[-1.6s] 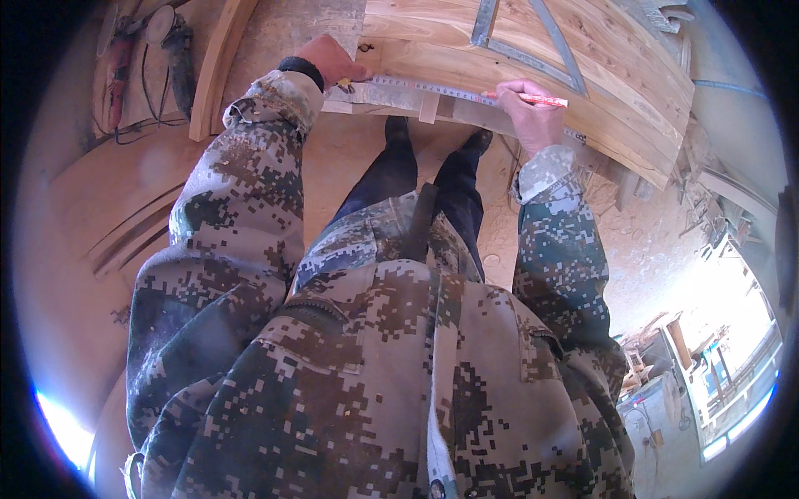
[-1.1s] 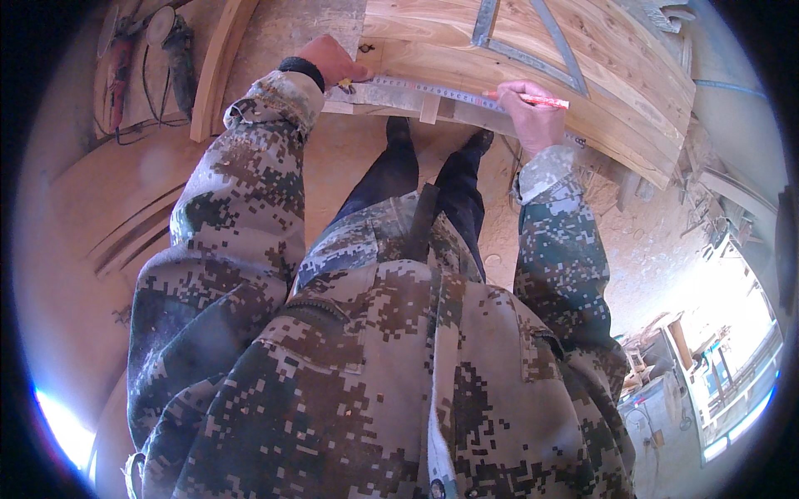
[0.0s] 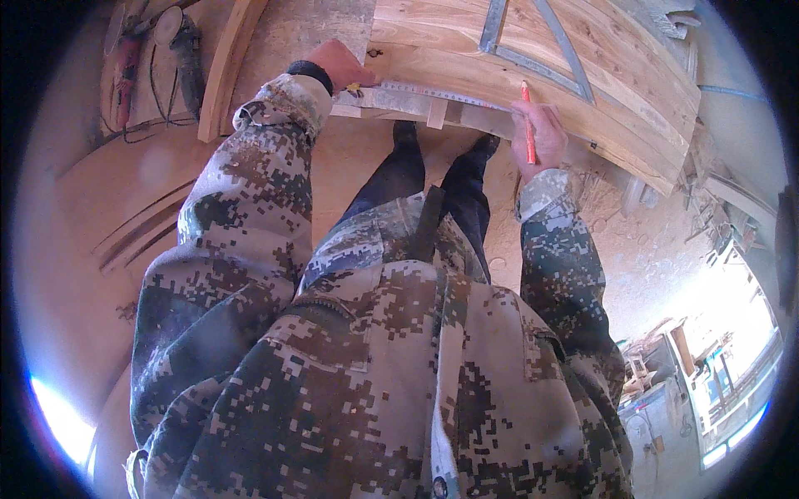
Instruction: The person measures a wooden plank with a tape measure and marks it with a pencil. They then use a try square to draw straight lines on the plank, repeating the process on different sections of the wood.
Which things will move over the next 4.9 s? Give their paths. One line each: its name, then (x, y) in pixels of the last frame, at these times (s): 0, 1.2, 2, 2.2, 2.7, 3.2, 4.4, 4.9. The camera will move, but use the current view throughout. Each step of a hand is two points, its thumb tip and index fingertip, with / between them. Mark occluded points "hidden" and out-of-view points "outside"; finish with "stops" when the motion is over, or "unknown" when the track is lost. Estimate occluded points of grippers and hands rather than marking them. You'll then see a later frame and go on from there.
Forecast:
yellow tape measure: (353, 87) (285, 60) stops
red pencil: (528, 124) (516, 146) (497, 186) (495, 189) (486, 183) (494, 177) (509, 121) (509, 109)
metal triangular try square: (532, 40) (481, 81) (437, 75) (446, 68) (452, 64) (452, 60) stops
left hand: (362, 82)/(365, 80) (418, 79)/(448, 46) (421, 129)/(447, 107) (424, 120)/(451, 100) (433, 114)/(456, 98) (431, 111)/(456, 97) stops
right hand: (516, 112)/(516, 105) (512, 142)/(512, 130) (476, 176)/(485, 172) (476, 180)/(483, 176) (467, 174)/(471, 169) (488, 158)/(484, 146) (501, 115)/(507, 96) (503, 102)/(504, 95)

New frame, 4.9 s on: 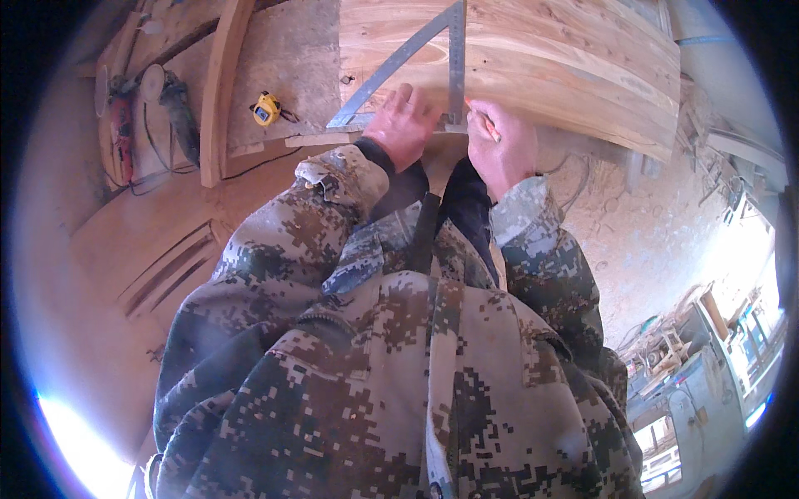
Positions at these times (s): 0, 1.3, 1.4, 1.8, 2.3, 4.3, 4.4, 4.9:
metal triangular try square: (417, 81) (297, 59) (294, 55) (294, 55) (294, 55) (307, 50) (316, 56) (317, 46)
wide wooden plank panel: (518, 51) (518, 51) (518, 51) (563, 44) (556, 47) (528, 34) stops
left hand: (413, 133)/(437, 111) (342, 79)/(331, 64) (354, 85)/(337, 67) (321, 91)/(302, 80) (297, 100)/(295, 94) (319, 92)/(316, 78) (322, 95)/(318, 83) (308, 91)/(314, 87)
right hand: (476, 116)/(476, 107) (559, 206)/(559, 206) (586, 202)/(583, 200) (649, 148)/(657, 142) (645, 147)/(655, 134) (680, 189)/(681, 183) (677, 188)/(677, 184) (674, 141)/(675, 141)

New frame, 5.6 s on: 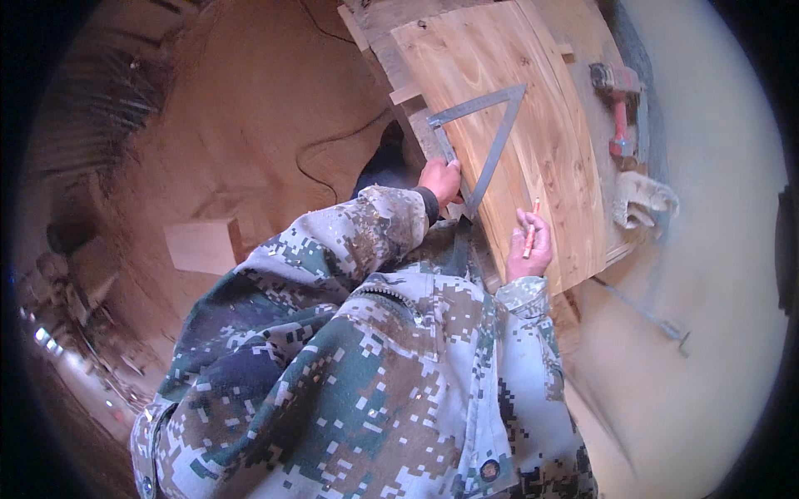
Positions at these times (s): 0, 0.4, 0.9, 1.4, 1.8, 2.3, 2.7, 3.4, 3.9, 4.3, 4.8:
red pencil: (532, 228) (527, 201) (524, 155) (520, 96) (516, 96) (513, 97) (510, 98) (503, 99) (517, 92) (508, 91) (523, 89)
metal triangular try square: (476, 137) (480, 140) (491, 146) (489, 150) (490, 153) (489, 153) (490, 153) (489, 153) (492, 152) stops
left hand: (460, 159)/(458, 170) (472, 163)/(462, 191) (478, 169)/(465, 190) (478, 173)/(465, 190) (479, 177)/(468, 191) (479, 178)/(469, 193) (482, 179)/(472, 194) (482, 178)/(472, 198) (484, 177)/(470, 195) stops
right hand: (520, 232)/(528, 214) (515, 197)/(520, 183) (513, 148)/(514, 138) (511, 93)/(510, 94) (512, 88)/(510, 92) (506, 89)/(506, 94) (503, 90)/(503, 95) (496, 92)/(496, 94) (509, 89)/(512, 94) (500, 89)/(502, 92) (515, 81)/(515, 86)

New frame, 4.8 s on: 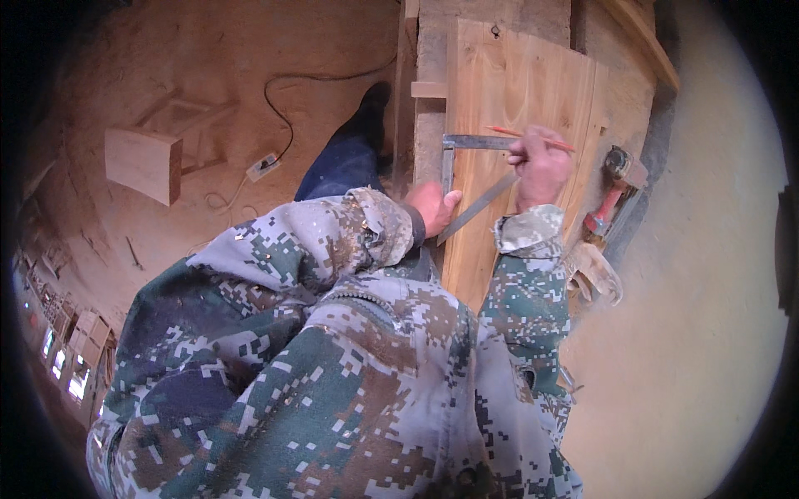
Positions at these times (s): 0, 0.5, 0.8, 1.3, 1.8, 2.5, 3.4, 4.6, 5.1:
red pencil: (531, 138) (548, 164) (547, 165) (536, 153) (533, 146) (537, 140) (532, 141) (503, 131) (534, 137)
right hand: (528, 129)/(524, 131) (550, 156)/(546, 154) (546, 156)/(543, 156) (538, 146)/(532, 147) (533, 137)/(529, 140) (535, 132)/(530, 135) (531, 132)/(526, 136) (504, 122)/(501, 126) (527, 128)/(527, 130)

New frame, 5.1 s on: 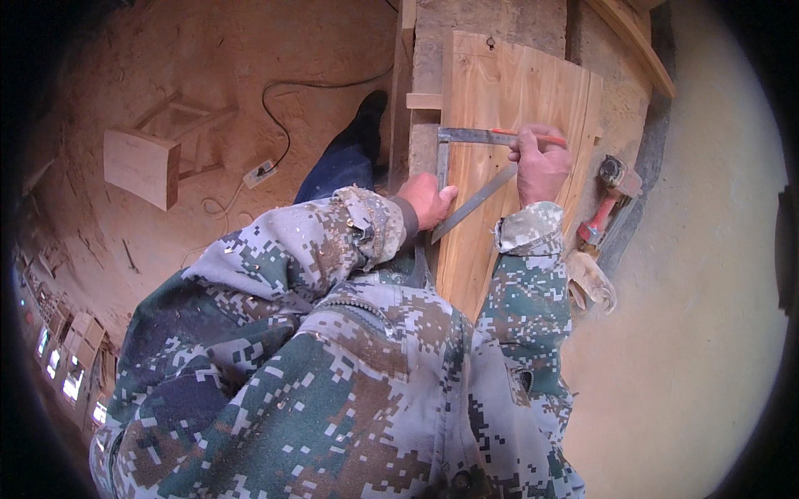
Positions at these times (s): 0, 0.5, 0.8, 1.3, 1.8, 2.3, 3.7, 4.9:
red pencil: (527, 136) (531, 138) (515, 132) (503, 130) (517, 135) (526, 133) stops
right hand: (520, 127)/(520, 129) (527, 130)/(525, 132) (510, 124)/(509, 126) (497, 121)/(497, 123) (510, 128)/(511, 129) (522, 129)/(521, 127) (516, 127)/(515, 130) (529, 128)/(530, 131)

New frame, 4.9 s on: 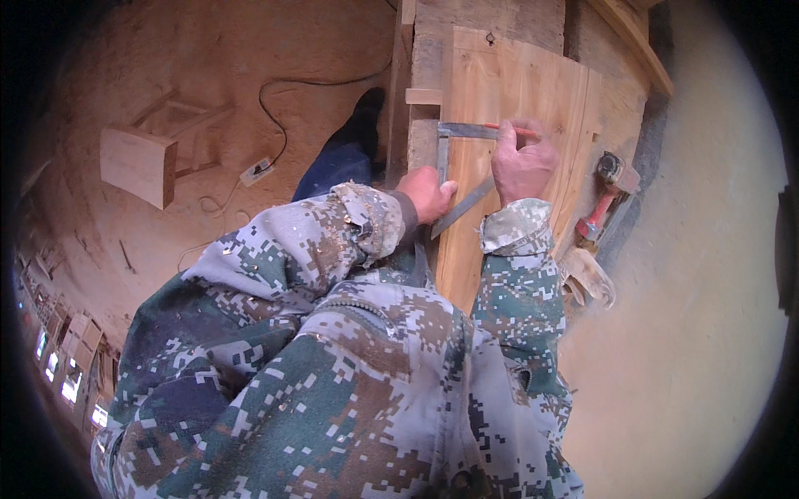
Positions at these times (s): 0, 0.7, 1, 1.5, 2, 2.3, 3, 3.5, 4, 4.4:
red pencil: (509, 130) (447, 126) (470, 191) (487, 255) (457, 258) (470, 272) (471, 295) (467, 291) (469, 293) (474, 303)
metal triangular try square: (469, 163) (475, 164) (476, 163) (432, 101) (378, 60) (363, 106) stops
wide wooden plank panel: (514, 168) (514, 168) (514, 168) (514, 168) (514, 168) (514, 168) (443, 158) (447, 168) (444, 167) (452, 178)
left hand: (453, 184)/(430, 194) (460, 177)/(457, 182) (450, 187)/(448, 191) (411, 92)/(405, 99) (372, 47)/(362, 58) (380, 113)/(379, 92) (306, 74)/(304, 48) (298, 73)/(298, 52) (297, 89)/(294, 70) (310, 96)/(301, 77)
right hand: (513, 123)/(515, 126) (445, 121)/(446, 126) (464, 183)/(464, 182) (499, 245)/(485, 248) (448, 248)/(448, 242) (462, 262)/(464, 257) (462, 283)/(476, 280) (470, 287)/(473, 279) (477, 292)/(473, 280) (479, 297)/(477, 288)

